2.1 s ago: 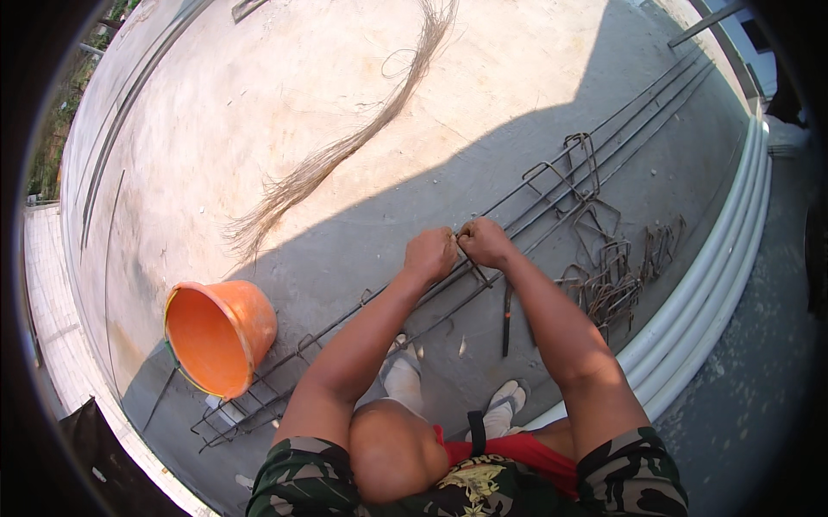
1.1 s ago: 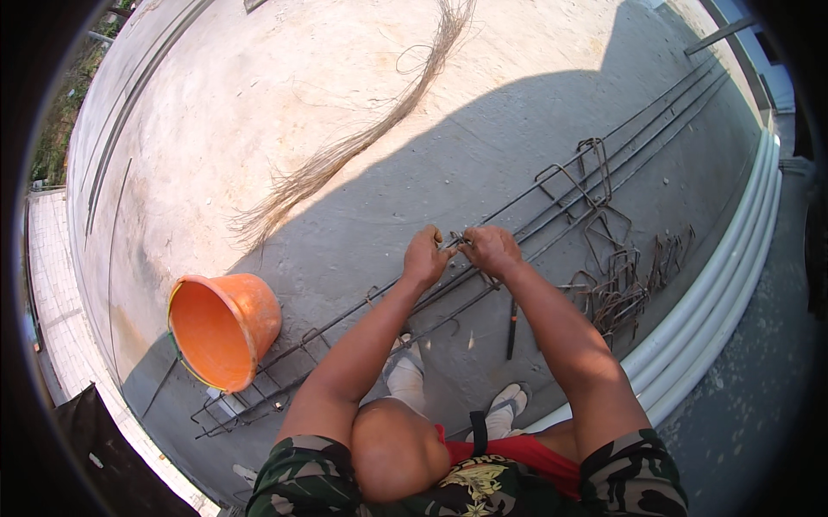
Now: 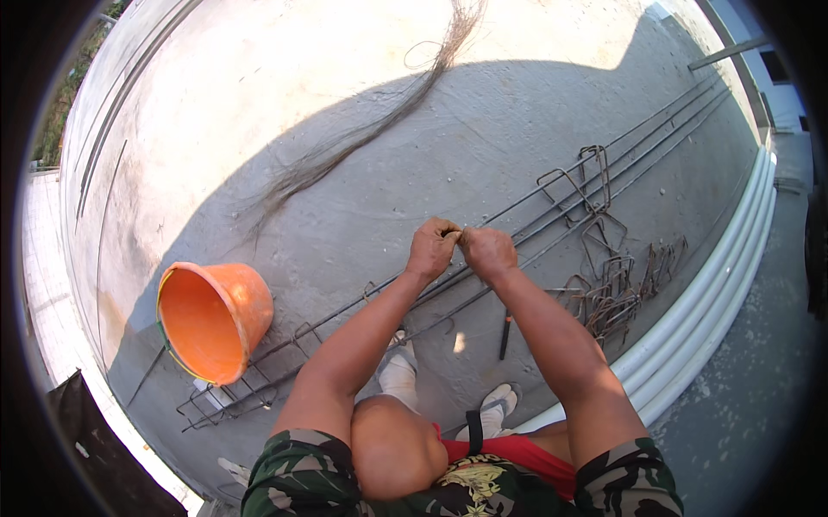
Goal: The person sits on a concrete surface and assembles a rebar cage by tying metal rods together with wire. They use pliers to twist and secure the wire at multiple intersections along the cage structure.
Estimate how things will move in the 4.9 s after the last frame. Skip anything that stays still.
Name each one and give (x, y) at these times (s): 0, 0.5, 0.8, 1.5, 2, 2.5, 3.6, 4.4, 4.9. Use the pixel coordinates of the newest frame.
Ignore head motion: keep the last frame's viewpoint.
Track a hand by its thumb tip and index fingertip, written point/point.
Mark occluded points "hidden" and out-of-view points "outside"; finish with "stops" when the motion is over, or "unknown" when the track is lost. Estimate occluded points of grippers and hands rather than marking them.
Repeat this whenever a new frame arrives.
long black pincer pliers with orange bands: (508, 318) (508, 318) (508, 318) (519, 314) (532, 315) (519, 233) (472, 200) stops
left hand: (456, 232)/(455, 230) (455, 233)/(451, 222) (454, 240)/(449, 225) (454, 245)/(457, 227) (458, 247)/(458, 228) (464, 229)/(456, 235) (466, 228)/(458, 222) (471, 243)/(463, 232) (472, 244)/(466, 230)
right hand: (464, 240)/(470, 244) (463, 223)/(465, 222) (473, 239)/(475, 237) (503, 334)/(535, 330) (541, 333)/(541, 332) (564, 246)/(545, 218) (505, 192)/(512, 183) (501, 189)/(500, 177) (505, 194)/(495, 173)

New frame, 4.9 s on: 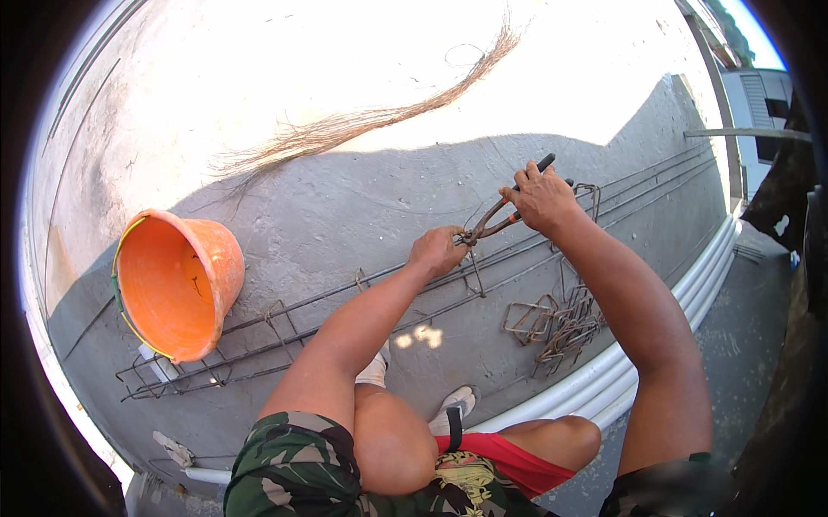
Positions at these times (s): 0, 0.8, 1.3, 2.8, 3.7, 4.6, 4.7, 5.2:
long black pincer pliers with orange bands: (505, 209) (506, 225) (494, 203) (548, 177) hidden (521, 250) (519, 264) (476, 364)
short piece of thin tie wire: (462, 237) (462, 237) hidden hidden hidden hidden hidden (478, 295)
left hand: (469, 249)/(463, 234) (469, 250)/(461, 232) (496, 222)/(498, 205) (525, 213)/(522, 196) (544, 224)/(538, 219) (492, 201)/(485, 199) (474, 212)/(467, 210) (481, 312)/(484, 284)
right hand: (514, 211)/(507, 188) (537, 233)/(532, 230) (511, 194)/(505, 176) (522, 204)/(526, 192) (549, 196)/(538, 177) (564, 269)/(568, 269) (557, 298)/(562, 305) (485, 427)/(462, 430)

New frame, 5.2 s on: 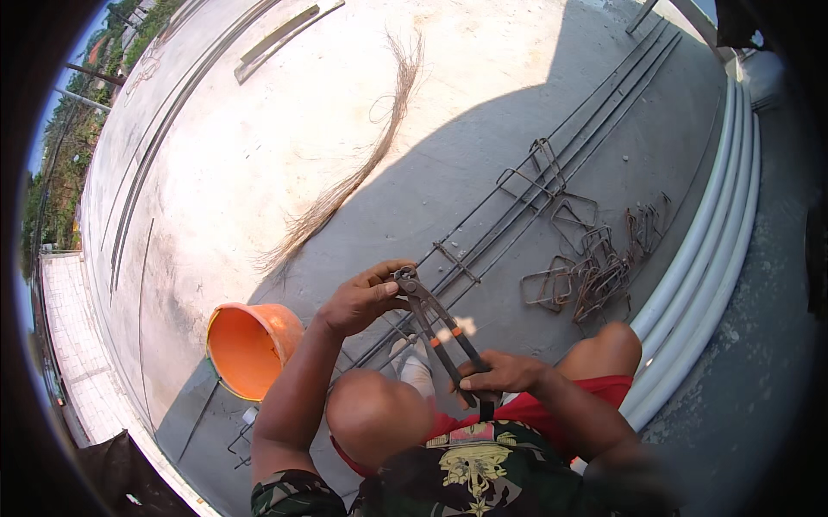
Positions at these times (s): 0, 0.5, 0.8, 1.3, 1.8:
long black pincer pliers with orange bands: (441, 331) (465, 372) (515, 319) (518, 302) (521, 299)
short piece of thin tie wire: (401, 275) (400, 295) (276, 300) hidden hidden
left hand: (396, 284)/(415, 267) (393, 292)/(404, 280) (271, 305)/(271, 283) (227, 377)/(228, 364) (230, 357)/(213, 346)
right hand: (466, 383)/(454, 392) (510, 434)/(466, 396) (526, 369)/(508, 354) (518, 342)/(508, 331) (509, 329)/(516, 328)

